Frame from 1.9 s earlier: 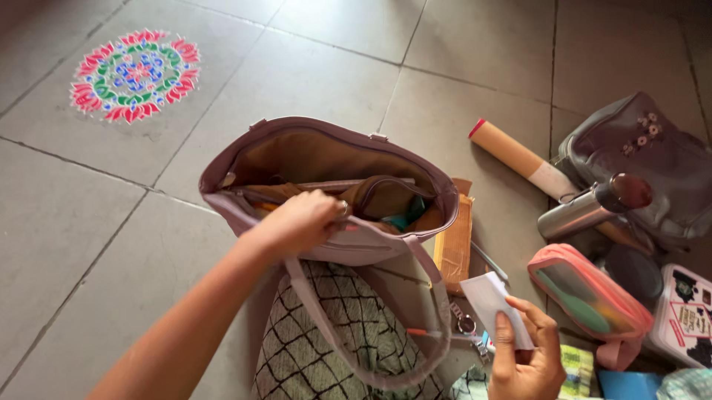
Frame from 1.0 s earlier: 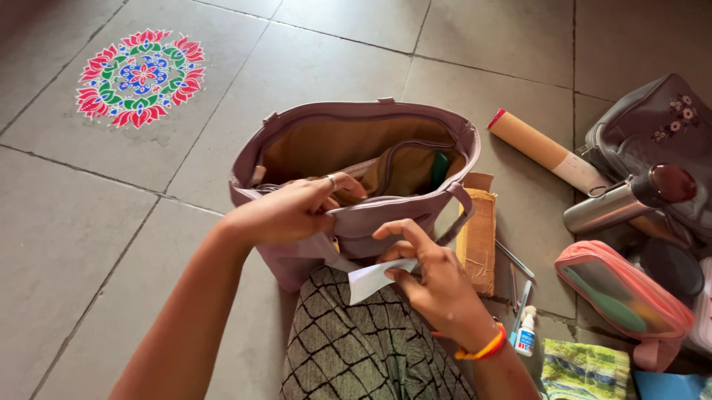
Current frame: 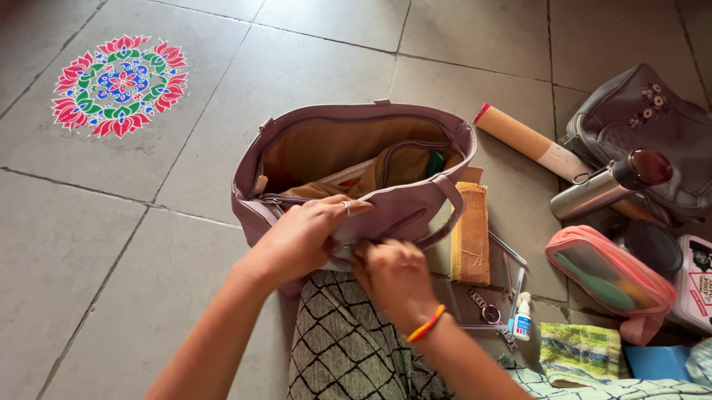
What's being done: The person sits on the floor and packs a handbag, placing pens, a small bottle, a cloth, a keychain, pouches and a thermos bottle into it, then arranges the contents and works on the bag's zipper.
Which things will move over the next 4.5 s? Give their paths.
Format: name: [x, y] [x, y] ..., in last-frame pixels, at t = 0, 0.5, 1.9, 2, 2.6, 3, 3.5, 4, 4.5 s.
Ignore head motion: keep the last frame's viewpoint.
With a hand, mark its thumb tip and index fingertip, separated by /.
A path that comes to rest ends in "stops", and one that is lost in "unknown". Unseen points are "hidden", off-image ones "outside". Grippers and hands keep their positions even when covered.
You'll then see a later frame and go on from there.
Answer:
mauve handbag: [352, 183] [351, 187] [352, 179] [353, 179] [349, 177] [352, 178] [348, 185] [339, 179] [348, 235]
folded white paper: [420, 272] [478, 258] hidden hidden hidden hidden hidden hidden hidden
left hand: [322, 247]/[369, 203] [324, 240]/[362, 223] [352, 241]/[342, 231] [350, 243]/[341, 234] [345, 247]/[340, 232] [344, 234]/[349, 226] [416, 221]/[416, 191] [400, 224]/[388, 221] [332, 298]/[328, 274]
right hand: [353, 259]/[362, 258] [479, 230]/[461, 244] [376, 240]/[364, 239] [374, 238]/[363, 236] [381, 231]/[379, 230] [431, 224]/[431, 217] [418, 227]/[427, 224] [321, 297]/[326, 295] [556, 282]/[557, 286]

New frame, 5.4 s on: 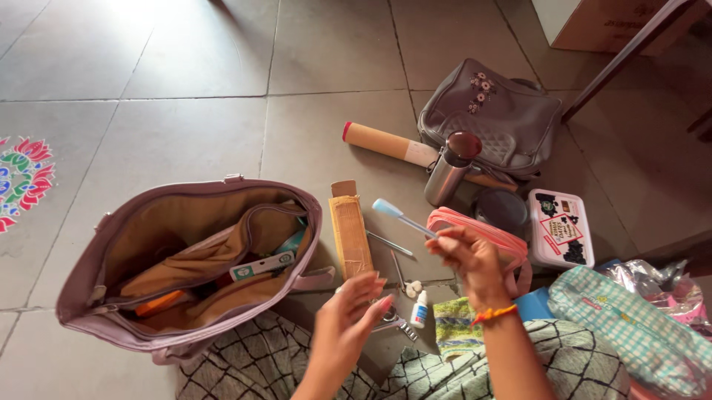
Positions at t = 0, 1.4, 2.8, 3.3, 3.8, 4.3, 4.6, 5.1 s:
pen with blue cap: [412, 223] [332, 324] [420, 286] [373, 274] [354, 274] [410, 289] [423, 284] [430, 274]
pen with green cap: [389, 243] [400, 246] [418, 282] [371, 265] [353, 265] [405, 281] [415, 277] [423, 268]
pen with orange cap: [384, 326] [384, 326] [384, 326] [384, 326] [396, 283] [444, 288] [448, 288] [462, 278]
left hand: [385, 299]/[378, 275] [336, 307]/[355, 301] [423, 259]/[447, 265] [368, 246]/[385, 245] [348, 244]/[365, 242] [407, 261]/[418, 257] [419, 257]/[432, 253] [445, 264]/[444, 253]
right hand: [446, 241]/[441, 237] [415, 262]/[423, 261] [409, 324]/[405, 327] [386, 314]/[385, 307] [402, 294]/[405, 293] [424, 298]/[418, 301] [430, 296]/[427, 295] [428, 299]/[418, 299]

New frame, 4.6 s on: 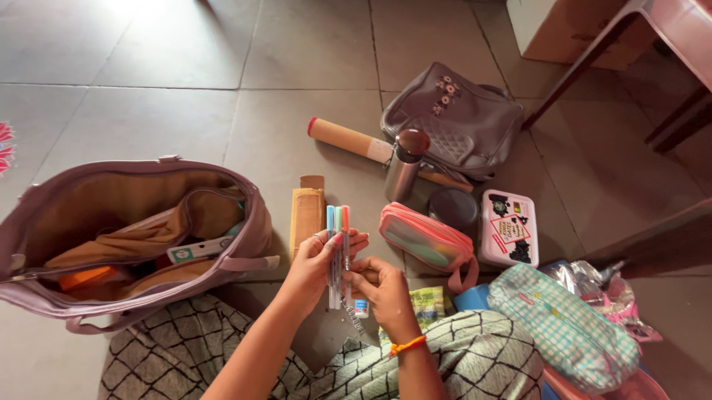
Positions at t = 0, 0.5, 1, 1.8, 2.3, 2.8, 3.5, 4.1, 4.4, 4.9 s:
pen with blue cap: [332, 256] [334, 245] [342, 248] [333, 243] [326, 255] [325, 251] [309, 257] [293, 276] [310, 285] [336, 258]
pen with green cap: [338, 256] [342, 245] [348, 249] [341, 238] [332, 252] [330, 245] [314, 252] [297, 271] [315, 279] [341, 252]
pen with orange cap: [346, 256] [347, 243] [355, 247] [346, 237] [335, 247] [336, 242] [314, 247] [294, 266] [313, 275] [345, 248]
left hand: [337, 234]/[354, 232] [351, 237]/[356, 229] [359, 237]/[364, 228] [333, 219]/[343, 208] [303, 223]/[312, 212] [255, 213]/[305, 194] [298, 224]/[304, 214] [234, 202]/[288, 203] [275, 218]/[318, 228] [277, 228]/[301, 211]
right hand: [349, 273]/[349, 273] [343, 274]/[337, 275] [344, 287]/[337, 290] [354, 273]/[353, 290] [355, 268]/[347, 287] [404, 236]/[353, 240] [362, 255]/[331, 255] [349, 280]/[341, 267] [355, 282]/[345, 270] [369, 275]/[363, 260]

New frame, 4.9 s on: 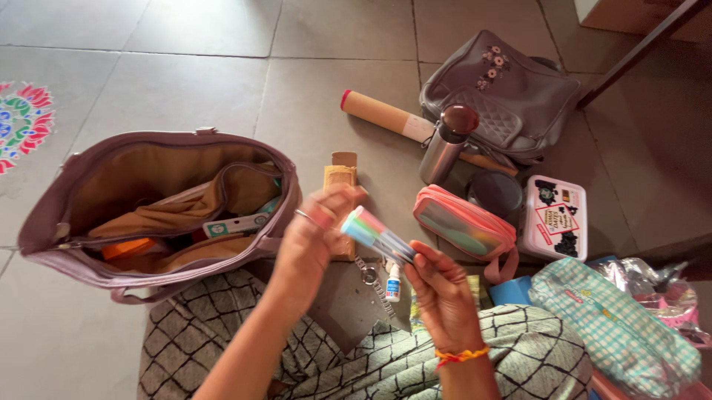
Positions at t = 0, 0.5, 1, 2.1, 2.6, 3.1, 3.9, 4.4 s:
pen with blue cap: [378, 244] [380, 272] [406, 293] [347, 279] [310, 316] [306, 309] [391, 288] [393, 282]
pen with green cap: [384, 239] [390, 262] [419, 284] [357, 274] [326, 308] [318, 304] [400, 285] [403, 280]
pen with orange cap: [388, 234] [397, 253] [424, 274] [367, 263] [343, 305] [334, 303] [425, 294] [427, 283]
left hand: [325, 213]/[348, 194] [392, 290]/[395, 302] [403, 279]/[402, 270] [377, 271]/[366, 297] [349, 319]/[318, 342] [322, 330]/[364, 322] [411, 301]/[433, 316] [413, 290]/[437, 306]
right hand: [413, 265]/[407, 248] [453, 255]/[433, 231] [512, 263]/[483, 197] [405, 261]/[398, 239] [480, 213]/[472, 210] [436, 253]/[422, 261] [450, 276]/[440, 273] [475, 264]/[455, 257]

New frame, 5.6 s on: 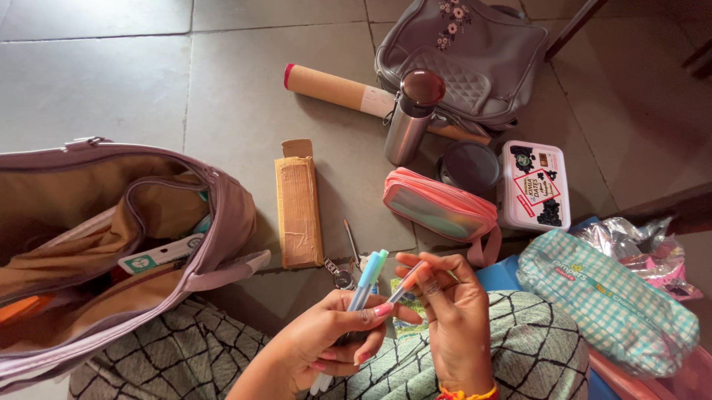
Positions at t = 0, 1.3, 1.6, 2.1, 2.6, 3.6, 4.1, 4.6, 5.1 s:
mauve handbag: [100, 258] [100, 258] [100, 258] [100, 258] [133, 252] [113, 249] [113, 248] [97, 252] [107, 259]
pen with blue cap: [352, 311] outside outside [144, 379] [131, 228] hidden hidden hidden hidden
pen with green cap: [364, 294] [204, 384] [191, 353] [165, 292] [133, 218] hidden hidden hidden hidden
left hand: [383, 306]/[410, 322] outside outside outside [172, 246]/[152, 220] [133, 265]/[173, 244] [127, 272]/[158, 259] [91, 270]/[154, 204] [160, 176]/[191, 161]
right hand: [425, 274]/[423, 263] outside/[147, 356] outside [181, 388]/[150, 364] [195, 235]/[153, 198] [137, 187]/[110, 169] [203, 168]/[203, 171] [227, 188]/[217, 187] [230, 200]/[223, 202]

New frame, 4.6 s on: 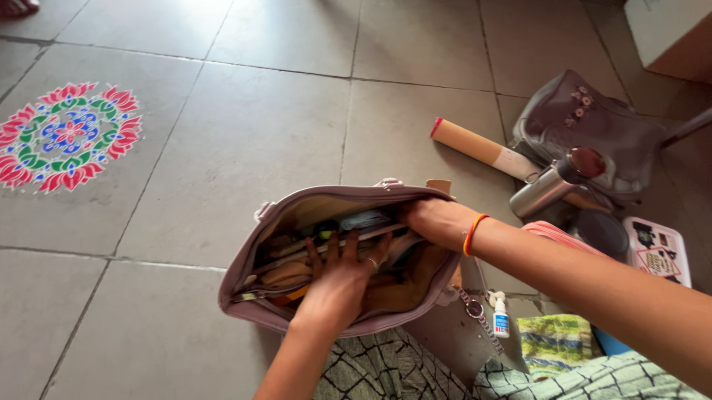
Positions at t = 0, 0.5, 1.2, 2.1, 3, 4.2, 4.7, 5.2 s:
mauve handbag: [339, 261] [332, 266] [321, 268] [306, 268] [291, 262] stops
long brown cardboard box: [439, 189] [439, 189] [439, 189] [439, 189] [439, 189] outside outside outside
small white bottle with blue label: [501, 319] [501, 319] [501, 319] [501, 319] [501, 319] [501, 319] [501, 319] [497, 304]
left hand: [338, 275]/[389, 233] [392, 210]/[414, 203] [394, 248]/[397, 216] [387, 259]/[387, 223] [509, 309]/[507, 267] [510, 309]/[515, 270] [484, 328]/[479, 314] [505, 313]/[491, 318]
right hand: [418, 226]/[403, 222] [424, 237]/[413, 237] [419, 246]/[415, 232] [399, 243]/[397, 225] [545, 279]/[537, 275] outside [594, 292]/[583, 275] [525, 332]/[520, 283]

